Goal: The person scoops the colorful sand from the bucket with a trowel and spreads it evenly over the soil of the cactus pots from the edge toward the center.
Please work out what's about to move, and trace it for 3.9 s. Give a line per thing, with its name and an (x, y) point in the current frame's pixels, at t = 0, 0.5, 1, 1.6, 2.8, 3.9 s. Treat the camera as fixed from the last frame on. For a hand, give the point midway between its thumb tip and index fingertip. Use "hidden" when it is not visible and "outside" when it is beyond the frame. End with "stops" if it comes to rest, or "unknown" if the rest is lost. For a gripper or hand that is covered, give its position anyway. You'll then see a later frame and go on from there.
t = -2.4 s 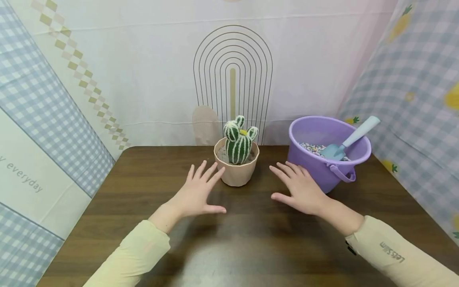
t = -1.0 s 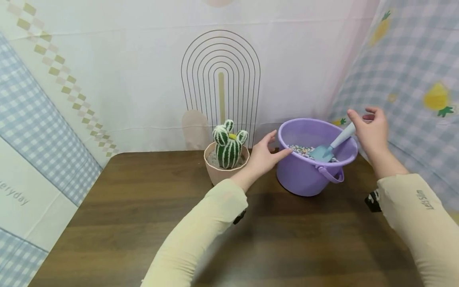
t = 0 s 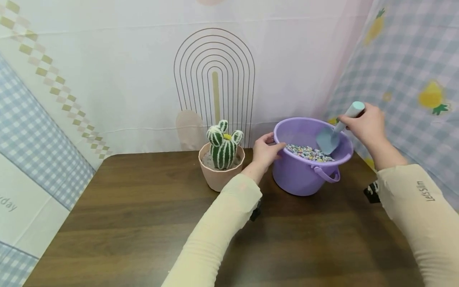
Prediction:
light blue trowel: (339, 128) (329, 140) (328, 149) (323, 150) (316, 136) (336, 135)
right hand: (344, 119) (335, 129) (335, 136) (333, 136) (338, 125) (360, 127)

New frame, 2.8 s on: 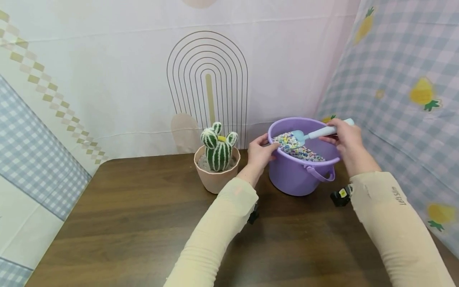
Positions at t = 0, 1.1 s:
light blue trowel: (311, 136) (330, 134)
right hand: (331, 124) (352, 125)

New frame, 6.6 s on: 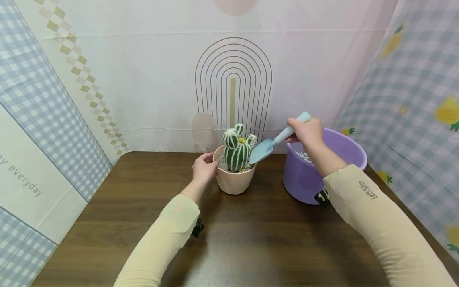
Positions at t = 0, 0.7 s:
light blue trowel: (278, 139) (307, 130)
left hand: (218, 158) (222, 148)
right hand: (294, 123) (329, 114)

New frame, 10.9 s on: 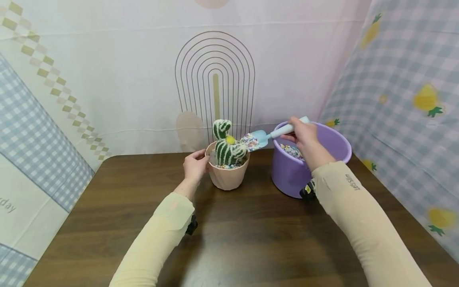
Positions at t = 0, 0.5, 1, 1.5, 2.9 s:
light blue trowel: (273, 135) (270, 136) (270, 135) (269, 131) (288, 124)
left hand: (210, 153) (210, 153) (210, 153) (210, 152) (204, 138)
right hand: (293, 123) (287, 123) (287, 122) (285, 117) (309, 110)

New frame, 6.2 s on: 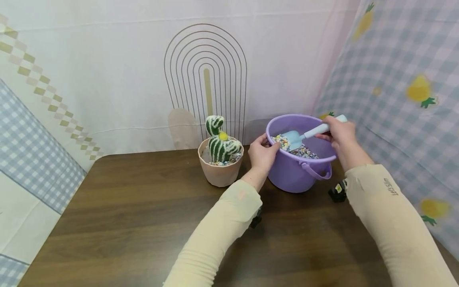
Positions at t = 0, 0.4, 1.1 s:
light blue trowel: (307, 135) (314, 130) (322, 130)
left hand: (276, 138) (276, 138) (266, 134)
right hand: (328, 122) (336, 118) (345, 120)

